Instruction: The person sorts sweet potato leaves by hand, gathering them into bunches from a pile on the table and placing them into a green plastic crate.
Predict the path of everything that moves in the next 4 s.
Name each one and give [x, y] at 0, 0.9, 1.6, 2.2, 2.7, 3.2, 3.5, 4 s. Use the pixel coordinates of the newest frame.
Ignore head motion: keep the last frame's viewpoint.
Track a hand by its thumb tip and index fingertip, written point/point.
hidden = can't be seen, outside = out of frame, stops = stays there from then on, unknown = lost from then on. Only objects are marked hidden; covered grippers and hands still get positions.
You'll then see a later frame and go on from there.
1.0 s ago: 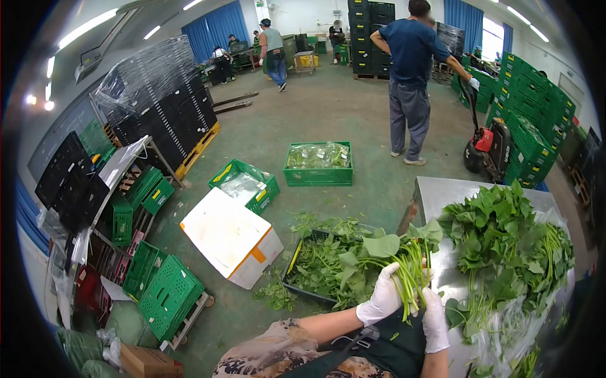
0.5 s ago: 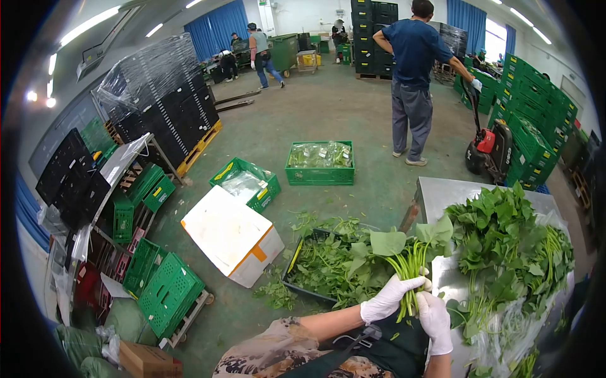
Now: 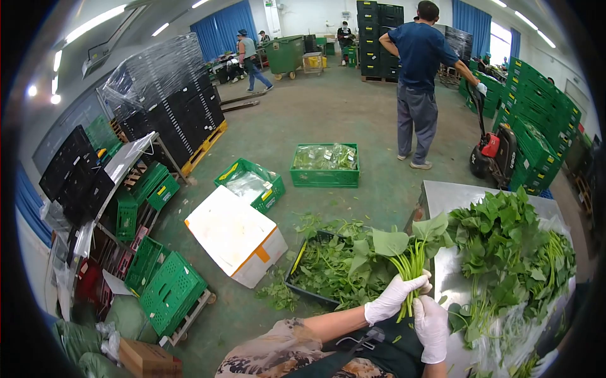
large bunch of sweet potato leaves: [410, 259] [419, 273] [428, 266] [415, 262] [381, 245] [384, 245] [381, 247] [383, 252]
small bunch of sweet potato leaves: hidden [494, 274] [512, 272] [443, 253] [399, 235] [415, 232] [456, 228] [478, 232]
left hand: [423, 277]/[427, 276] [427, 282]/[430, 285] [436, 286]/[435, 285] [432, 280]/[436, 281] [391, 247]/[400, 247] [399, 251]/[407, 250] [394, 258]/[399, 256] [397, 267]/[400, 266]
right hand: [415, 304]/[418, 303] [479, 300]/[479, 303] [504, 295]/[497, 292] [438, 298]/[440, 291] [487, 283]/[483, 283] [429, 282]/[429, 275] [456, 280]/[448, 278] [467, 279]/[458, 280]

